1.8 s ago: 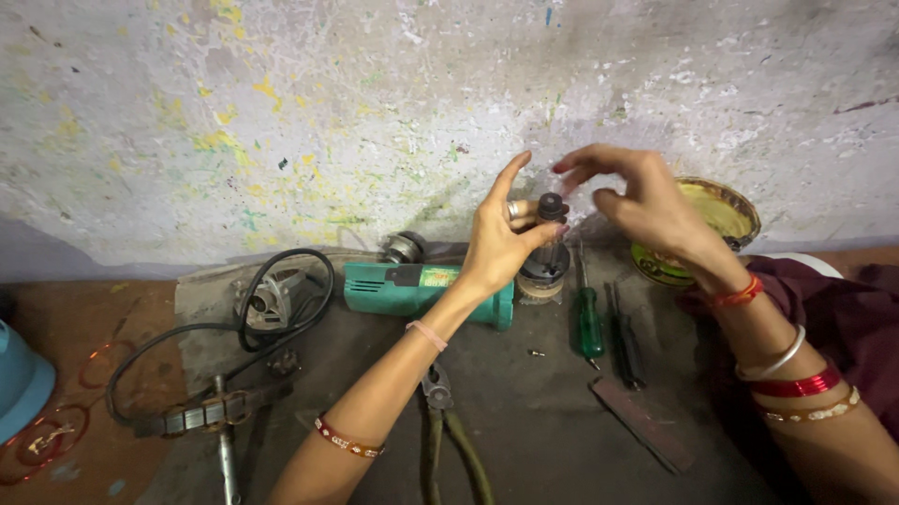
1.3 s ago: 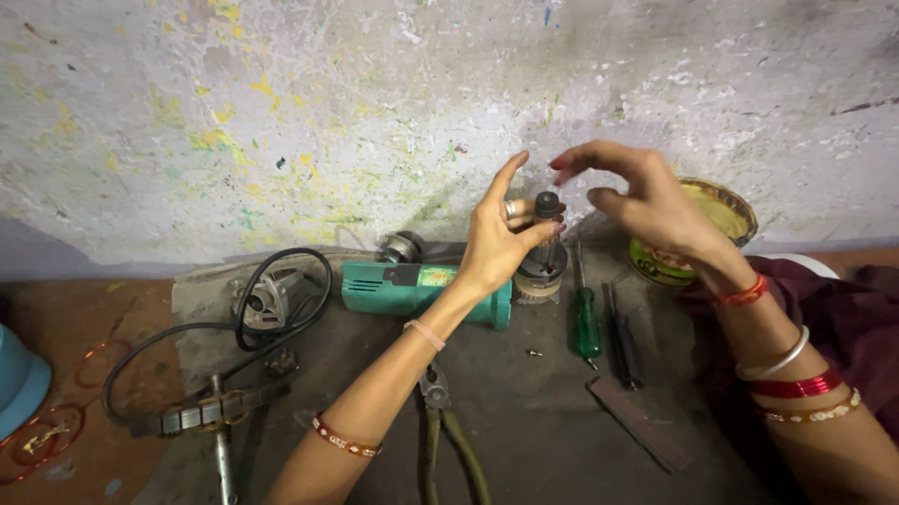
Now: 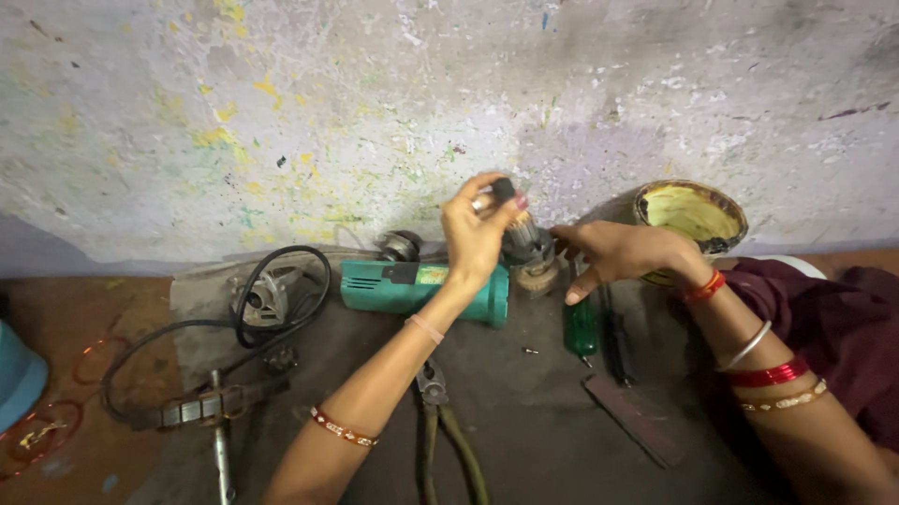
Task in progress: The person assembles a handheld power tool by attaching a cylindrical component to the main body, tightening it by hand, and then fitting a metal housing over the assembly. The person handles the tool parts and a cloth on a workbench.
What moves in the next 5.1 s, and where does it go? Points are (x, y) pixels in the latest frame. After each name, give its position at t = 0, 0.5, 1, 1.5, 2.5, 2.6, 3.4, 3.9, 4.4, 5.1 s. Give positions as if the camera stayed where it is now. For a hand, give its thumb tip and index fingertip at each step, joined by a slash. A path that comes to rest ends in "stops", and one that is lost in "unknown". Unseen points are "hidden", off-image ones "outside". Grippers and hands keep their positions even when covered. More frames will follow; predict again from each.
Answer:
metal motor armature with black fan ring: (523, 236) (509, 212) (529, 217) (531, 230) (543, 218) (544, 217) (544, 218) (538, 222) stops
left hand: (521, 201)/(508, 177) (467, 174)/(453, 169) (491, 192)/(471, 171) (491, 196)/(482, 199) (559, 242)/(536, 181) (561, 241)/(539, 185) (557, 223)/(550, 213) (551, 217)/(548, 214) (536, 208)/(532, 213) (531, 213)/(529, 215)
right hand: (569, 305)/(541, 240) (545, 269)/(541, 208) (581, 246)/(571, 222) (559, 275)/(577, 224) (593, 246)/(582, 240) (594, 245)/(582, 232) (568, 265)/(583, 207) (574, 263)/(588, 207) (563, 279)/(574, 214) (573, 257)/(581, 207)

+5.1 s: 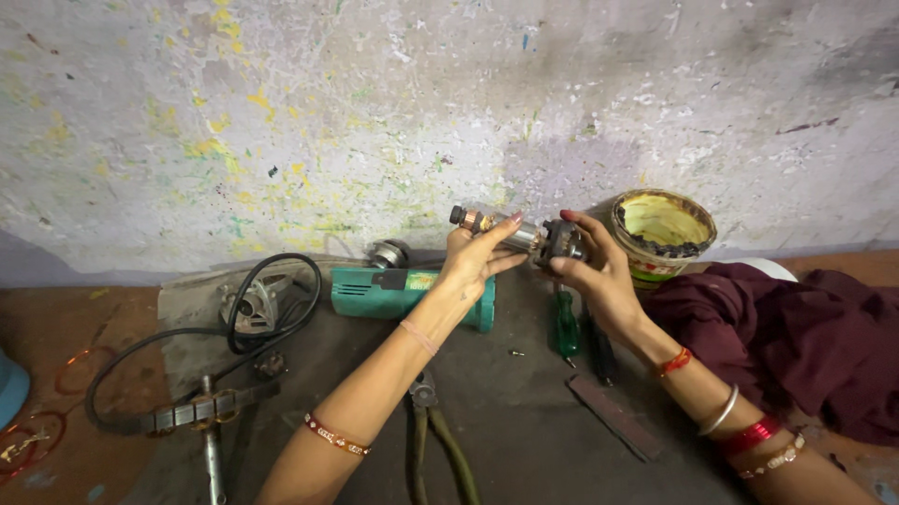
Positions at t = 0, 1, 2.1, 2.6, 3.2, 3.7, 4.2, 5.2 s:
metal motor armature with black fan ring: (523, 234) (519, 230) (521, 234) (527, 233) (535, 235) (540, 243) (546, 252) (538, 273)
green angle grinder body: (412, 296) (412, 296) (412, 296) (412, 296) (412, 296) (419, 294) (400, 278) (435, 285)
left hand: (515, 221)/(513, 223) (504, 215)/(504, 219) (512, 217)/(512, 222) (510, 215)/(516, 221) (474, 313)/(481, 241) (454, 325)/(469, 271) (434, 304)/(444, 262) (479, 315)/(469, 271)
right hand: (557, 264)/(564, 216) (561, 270)/(575, 211) (552, 271)/(583, 224) (575, 246)/(575, 233) (595, 231)/(580, 247) (600, 239)/(583, 246) (607, 240)/(596, 246) (563, 263)/(560, 258)

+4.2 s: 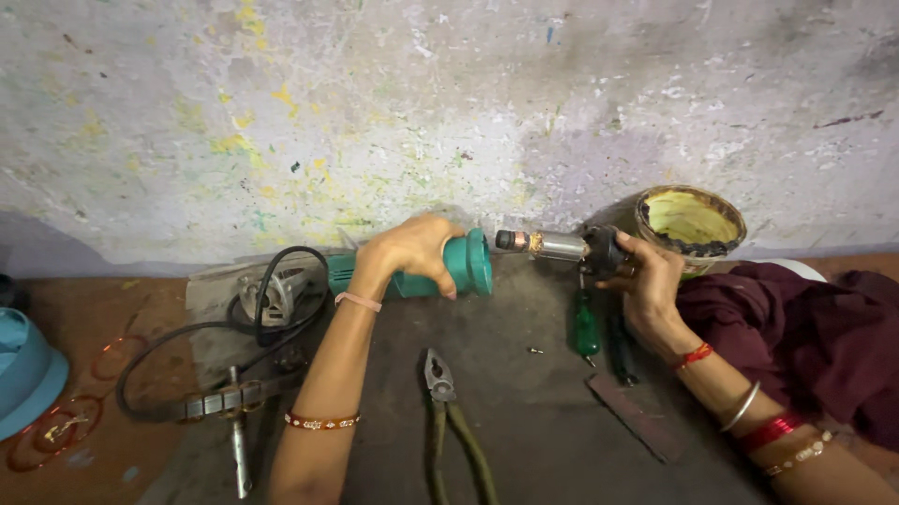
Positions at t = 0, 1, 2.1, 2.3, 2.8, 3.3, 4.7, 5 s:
metal motor armature with black fan ring: (562, 247) (553, 268) (545, 266) (545, 271) (545, 284) stops
green angle grinder body: (414, 271) (449, 278) (452, 282) stops
left hand: (448, 297)/(459, 256) (493, 309)/(483, 265) (496, 310)/(497, 258) (497, 313)/(496, 258) (498, 318)/(507, 258) stops
right hand: (625, 236)/(613, 242) (579, 258)/(576, 254) (551, 288)/(556, 256) (548, 291)/(554, 259) (549, 312)/(545, 253) (538, 312)/(537, 256) (549, 298)/(548, 271) (546, 288)/(549, 282)

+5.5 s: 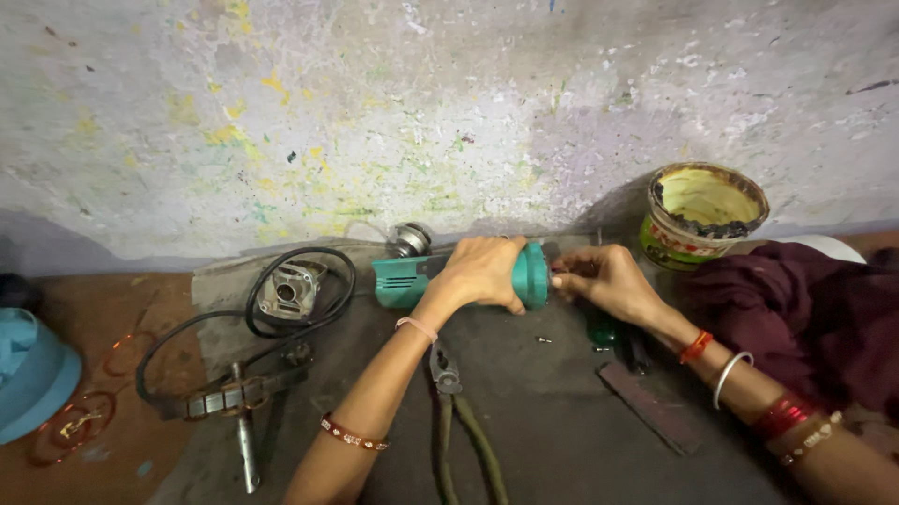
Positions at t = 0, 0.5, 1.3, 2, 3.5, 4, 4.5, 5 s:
right hand: (557, 283)/(556, 266) (550, 289)/(545, 247) (548, 305)/(542, 246) (550, 282)/(547, 251) (558, 282)/(562, 270) (556, 284)/(565, 269) (554, 294)/(558, 270) (556, 281)/(557, 266)

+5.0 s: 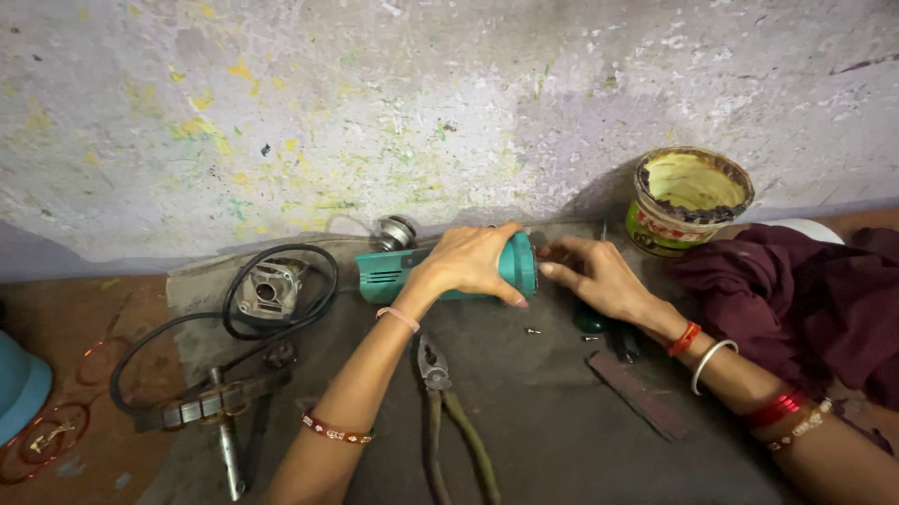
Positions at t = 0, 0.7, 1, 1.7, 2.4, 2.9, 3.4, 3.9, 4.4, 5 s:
right hand: (547, 270)/(547, 255) (540, 290)/(536, 262) (540, 281)/(542, 266) (538, 254)/(545, 271) (537, 299)/(536, 243) (536, 295)/(538, 240) (538, 295)/(541, 240) (544, 285)/(543, 262) stops

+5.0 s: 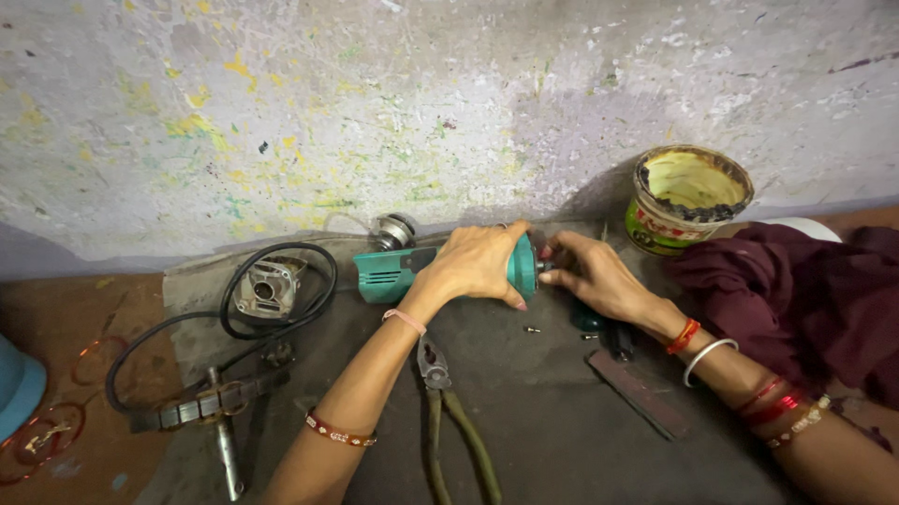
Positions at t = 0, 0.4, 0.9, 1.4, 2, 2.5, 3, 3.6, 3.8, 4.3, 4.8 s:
metal motor armature with black fan ring: (542, 264) (543, 261) (542, 262) (542, 262) (540, 262) (541, 263) (544, 265) (547, 245) (521, 186) (516, 147) (533, 146)
green angle grinder body: (447, 271) (449, 271) (449, 270) (447, 270) (447, 271) (448, 272) (447, 273) (460, 260) (477, 212) (473, 191) (487, 183)
left hand: (521, 312)/(521, 232) (520, 310)/(519, 238) (521, 309)/(517, 238) (521, 309)/(519, 235) (520, 311)/(519, 235) (520, 310)/(517, 240) (520, 313)/(521, 238) (527, 296)/(534, 212) (526, 246)/(514, 146) (535, 208)/(501, 106) (555, 197)/(505, 106)
right hand: (545, 277)/(548, 257) (548, 268)/(547, 251) (546, 266)/(553, 254) (549, 260)/(557, 259) (545, 263)/(557, 264) (545, 262)/(561, 266) (541, 287)/(549, 261) (556, 255)/(553, 228) (540, 190)/(536, 166) (528, 146)/(520, 121) (542, 148)/(535, 125)

